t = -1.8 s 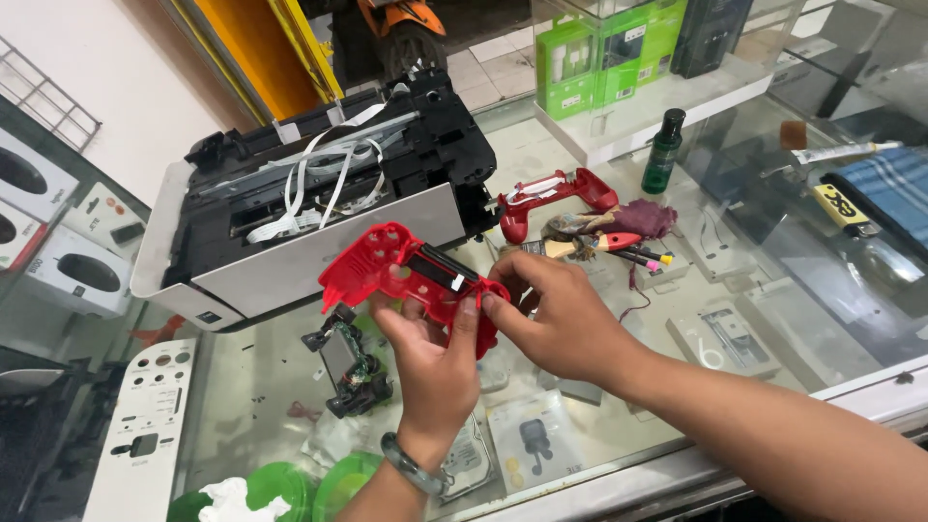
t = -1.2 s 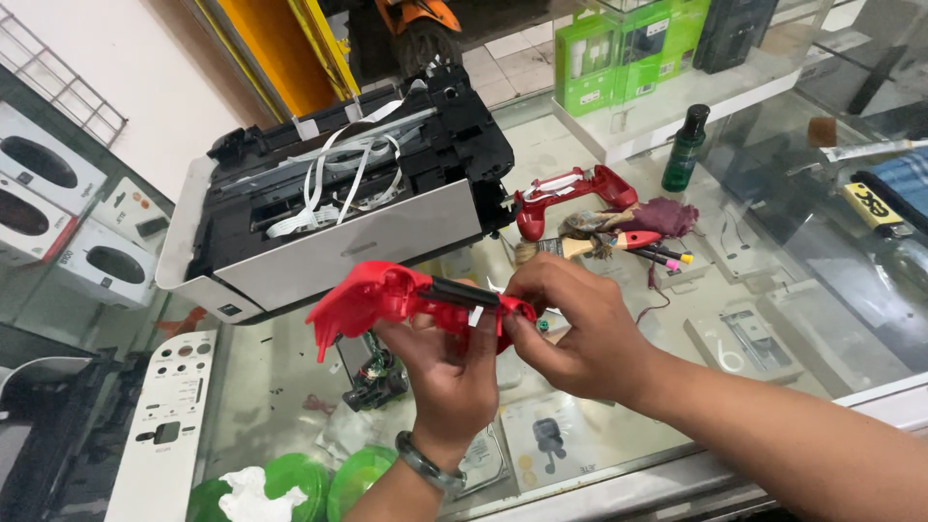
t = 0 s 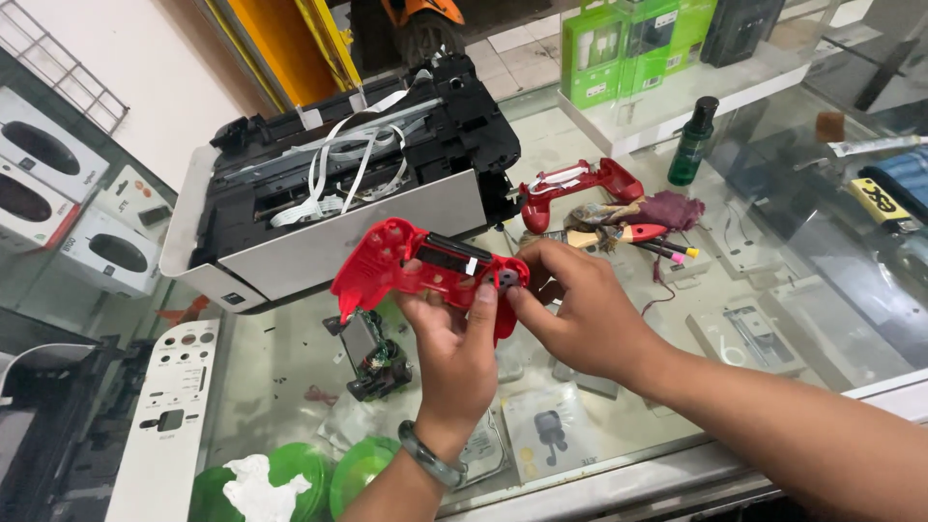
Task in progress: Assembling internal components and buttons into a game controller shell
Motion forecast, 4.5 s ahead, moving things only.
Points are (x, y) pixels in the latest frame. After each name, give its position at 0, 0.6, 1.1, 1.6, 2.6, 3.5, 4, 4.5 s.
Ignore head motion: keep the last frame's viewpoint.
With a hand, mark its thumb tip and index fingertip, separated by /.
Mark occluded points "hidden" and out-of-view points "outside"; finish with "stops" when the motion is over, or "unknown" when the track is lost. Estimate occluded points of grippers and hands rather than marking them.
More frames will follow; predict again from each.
red controller front shell: (432, 273) (438, 266) (439, 261) (436, 268) (433, 260) (463, 257) (460, 260) (450, 243)
left hand: (483, 291)/(434, 259) (497, 293)/(428, 256) (500, 290)/(431, 249) (493, 289)/(443, 252) (481, 288)/(448, 260) (482, 289)/(452, 237) (493, 290)/(456, 239) (481, 280)/(434, 235)
right hand: (517, 289)/(514, 280) (518, 279)/(514, 265) (517, 282)/(516, 266) (517, 284)/(516, 278) (496, 296)/(502, 273) (514, 290)/(518, 294) (517, 289)/(514, 290) (501, 286)/(494, 274)

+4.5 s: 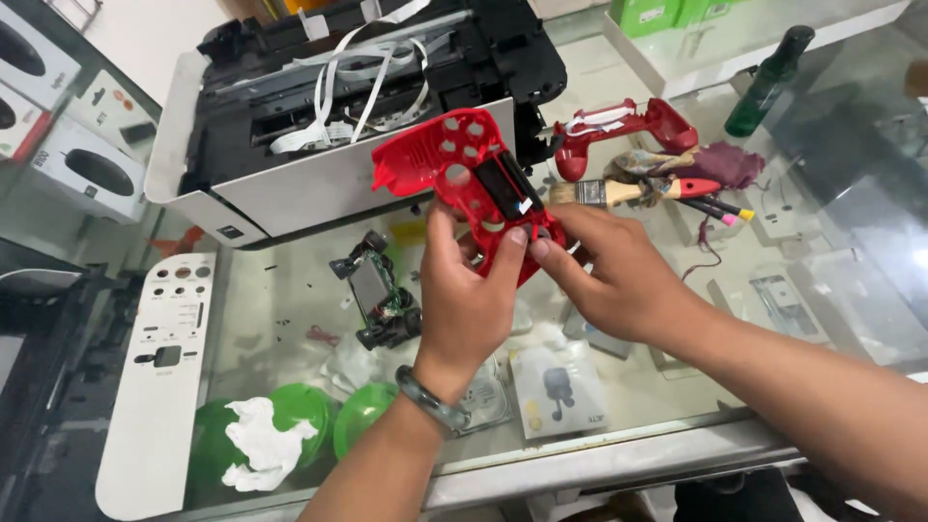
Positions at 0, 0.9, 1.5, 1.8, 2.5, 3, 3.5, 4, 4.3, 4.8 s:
red controller front shell: (481, 186) (483, 199) (485, 218) (486, 219) (463, 230) (469, 227) (491, 209) (502, 235) (506, 234) (459, 198)
gray rubber button pad: (532, 232) (535, 238) (545, 227) (544, 228) (533, 232) (533, 233) (546, 205) (548, 215) (551, 210) (508, 159)
left hand: (515, 232)/(462, 175) (529, 238)/(470, 186) (536, 244)/(523, 220) (527, 244)/(518, 223) (529, 231)/(509, 206) (535, 231)/(519, 214) (624, 369)/(671, 362) (320, 201)/(339, 166) (428, 198)/(469, 175) (358, 182)/(421, 160)
right hand: (537, 240)/(528, 225) (541, 253)/(534, 228) (554, 229)/(535, 212) (551, 231)/(537, 212) (541, 244)/(526, 198) (544, 246)/(527, 210) (566, 210)/(547, 194) (572, 213)/(547, 190) (556, 215)/(538, 204) (601, 144)/(595, 194)

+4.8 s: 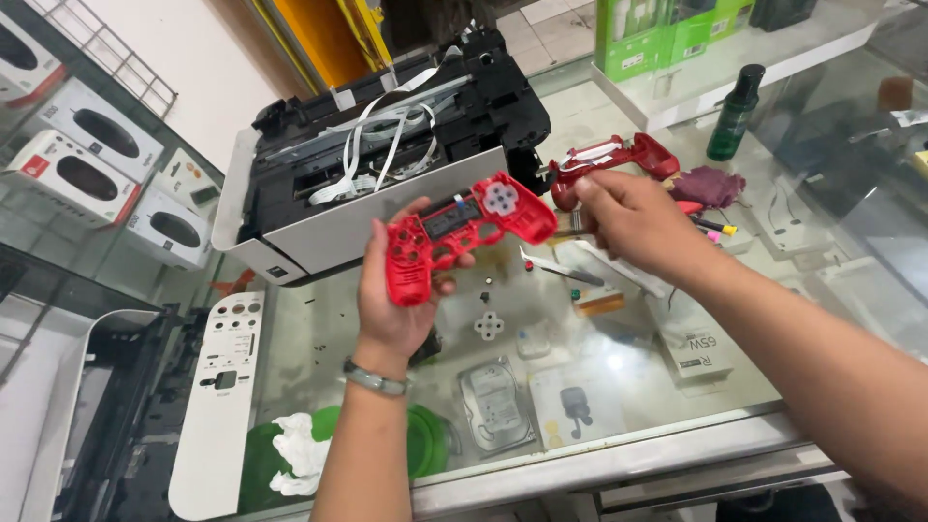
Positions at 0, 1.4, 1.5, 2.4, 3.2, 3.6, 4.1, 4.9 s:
red controller front shell: (461, 232) (541, 295) (539, 295) (546, 279) (543, 293) (549, 297) (551, 300) (550, 284)
small green-marked controller button: hidden hidden hidden (542, 253) hidden hidden (526, 277) (517, 272)
left hand: (376, 224)/(428, 203) (504, 266)/(538, 235) (502, 265)/(537, 231) (489, 264)/(525, 223) (497, 265)/(528, 225) (507, 271)/(537, 228) (509, 273)/(543, 229) (497, 266)/(535, 225)
right hand: (581, 179)/(580, 221) (526, 273)/(523, 268) (523, 277)/(523, 269) (555, 247)/(545, 237) (530, 269)/(527, 271) (522, 279)/(534, 269) (522, 282)/(532, 272) (569, 256)/(530, 269)

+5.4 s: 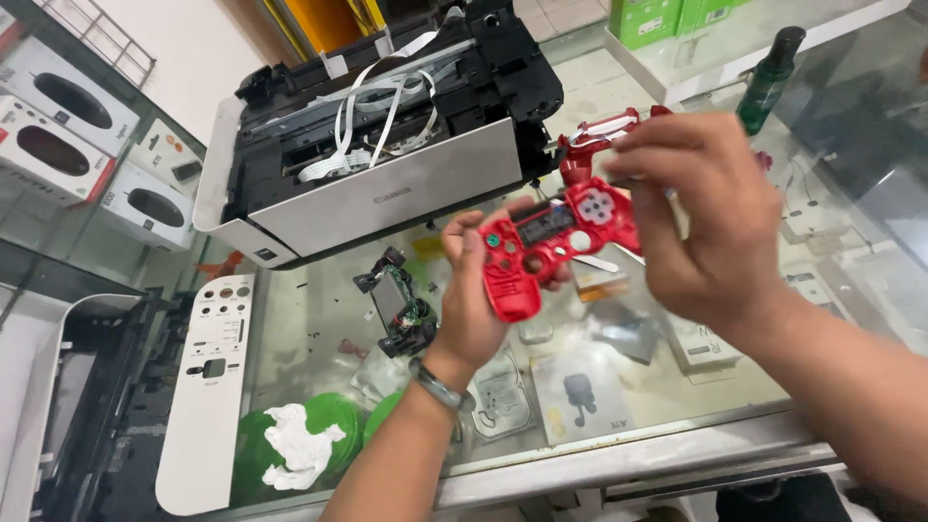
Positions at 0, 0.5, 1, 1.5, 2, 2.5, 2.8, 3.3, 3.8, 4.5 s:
red controller front shell: (557, 242) (461, 198) (477, 200) (459, 190) (485, 204) (546, 247) (548, 247) (553, 239) (563, 228) (530, 206)
gray rubber button pad: (596, 206) (493, 154) (511, 157) (489, 146) (520, 159) hidden hidden hidden (579, 177) (518, 152)
small green-marked controller button: (493, 241) (398, 216) (413, 216) (404, 213) (432, 217) (513, 241) (517, 243) (511, 241) (513, 243) (492, 242)
small dark controller button: hidden hidden hidden (607, 137) (590, 201) (539, 244) (534, 249) hidden hidden (551, 225)
left hand: (472, 235)/(486, 232) (363, 215)/(402, 202) (382, 219)/(414, 205) (374, 213)/(426, 192) (404, 217)/(439, 206) (490, 240)/(506, 229) (492, 239)/(510, 231) (489, 239)/(504, 230) (493, 243)/(500, 230) (480, 249)/(470, 223)
right hand: (645, 172)/(618, 167) (544, 262)/(531, 251) (543, 259)/(535, 253) (608, 150)/(602, 120) (598, 216)/(592, 184) (542, 250)/(542, 242) (543, 245)/(536, 249) (570, 241)/(532, 241) (592, 271)/(530, 245) (558, 227)/(549, 227)

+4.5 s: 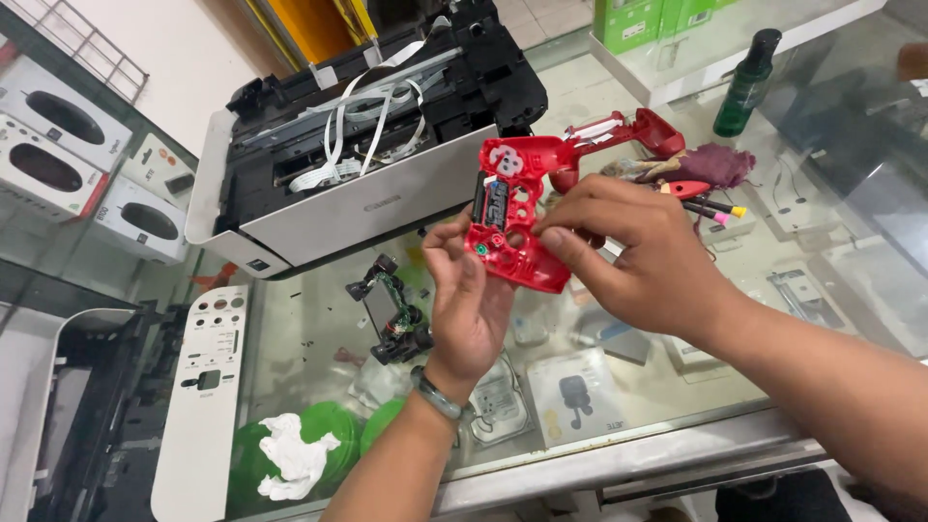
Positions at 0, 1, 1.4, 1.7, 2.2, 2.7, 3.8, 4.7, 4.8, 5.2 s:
red controller front shell: (518, 213) (520, 224) (489, 215) (474, 214) (498, 195) (514, 261) (516, 248) (491, 240) (500, 243) (499, 237)
gray rubber button pad: (505, 160) (470, 189) (439, 186) (418, 186) (432, 175) (435, 280) hidden hidden hidden hidden
small green-marked controller button: (481, 249) (529, 282) (502, 268) (497, 263) (539, 239) (574, 276) hidden hidden hidden (563, 237)
small dark controller button: (536, 232) (563, 222) hidden hidden hidden hidden hidden hidden hidden (579, 201)
left hand: (469, 257)/(460, 231) (535, 297)/(443, 201) (507, 283)/(413, 195) (512, 277)/(400, 203) (473, 265)/(374, 208) (526, 299)/(476, 263) (505, 296)/(498, 257) (495, 265)/(483, 245) (489, 263)/(490, 248) (474, 248)/(494, 252)
right hand: (544, 233)/(535, 234) (569, 225)/(566, 216) (618, 175)/(613, 141) (584, 180)/(566, 208) (575, 174)/(608, 216) (574, 199)/(617, 233) (582, 160)/(605, 232) (597, 159)/(611, 141) (587, 171)/(607, 146) (576, 213)/(578, 195)

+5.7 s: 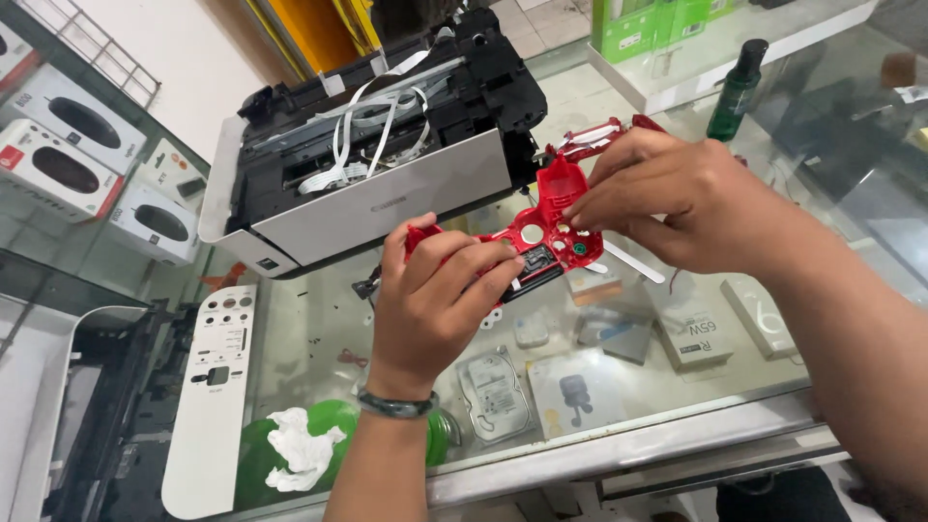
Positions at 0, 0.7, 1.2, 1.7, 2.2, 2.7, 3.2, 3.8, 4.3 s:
right hand: (594, 216)/(579, 222) (611, 209)/(576, 227) (611, 205)/(572, 215) (622, 246)/(580, 217) (633, 216)/(592, 227) (619, 213)/(582, 233) (646, 204)/(591, 215) (637, 207)/(586, 218) (645, 207)/(583, 208)

